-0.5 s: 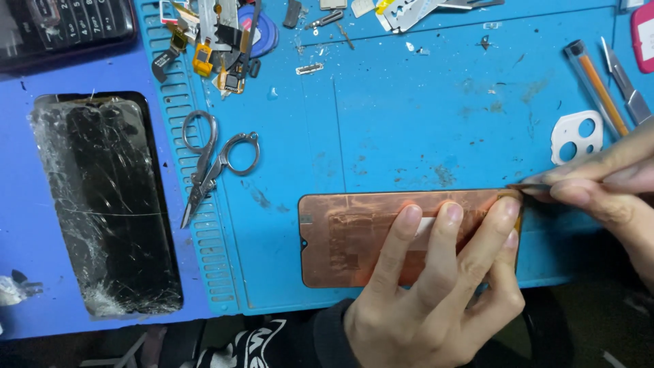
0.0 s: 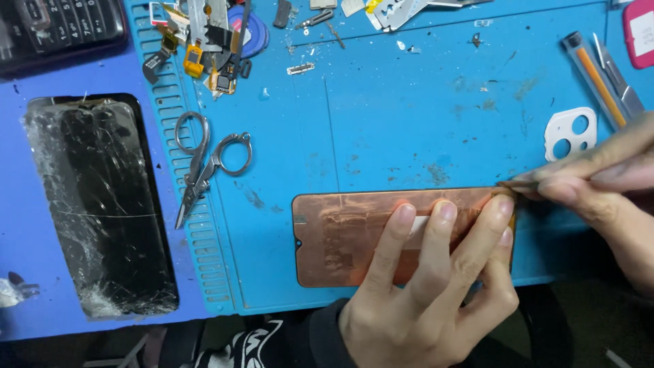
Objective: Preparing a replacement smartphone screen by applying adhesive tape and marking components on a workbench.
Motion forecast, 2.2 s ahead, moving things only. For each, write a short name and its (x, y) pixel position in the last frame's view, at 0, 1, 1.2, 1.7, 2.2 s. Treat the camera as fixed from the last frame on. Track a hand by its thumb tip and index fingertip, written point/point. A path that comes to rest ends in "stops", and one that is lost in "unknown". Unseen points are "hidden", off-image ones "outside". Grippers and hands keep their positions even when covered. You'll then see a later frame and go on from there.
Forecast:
thin metal tweezers: (547, 185) (546, 184) (566, 187) (570, 164) outside
copper-backed replacement phone screen: (404, 238) (404, 238) (404, 238) (404, 238) (407, 252)
left hand: (477, 254)/(473, 253) (476, 251)/(474, 249) (478, 253)/(476, 249) (505, 284)/(485, 214) (484, 300)/(451, 191)
right hand: (562, 178)/(547, 180) (561, 179)/(547, 184) (566, 178)/(553, 180) (587, 158)/(563, 163) outside/(607, 124)

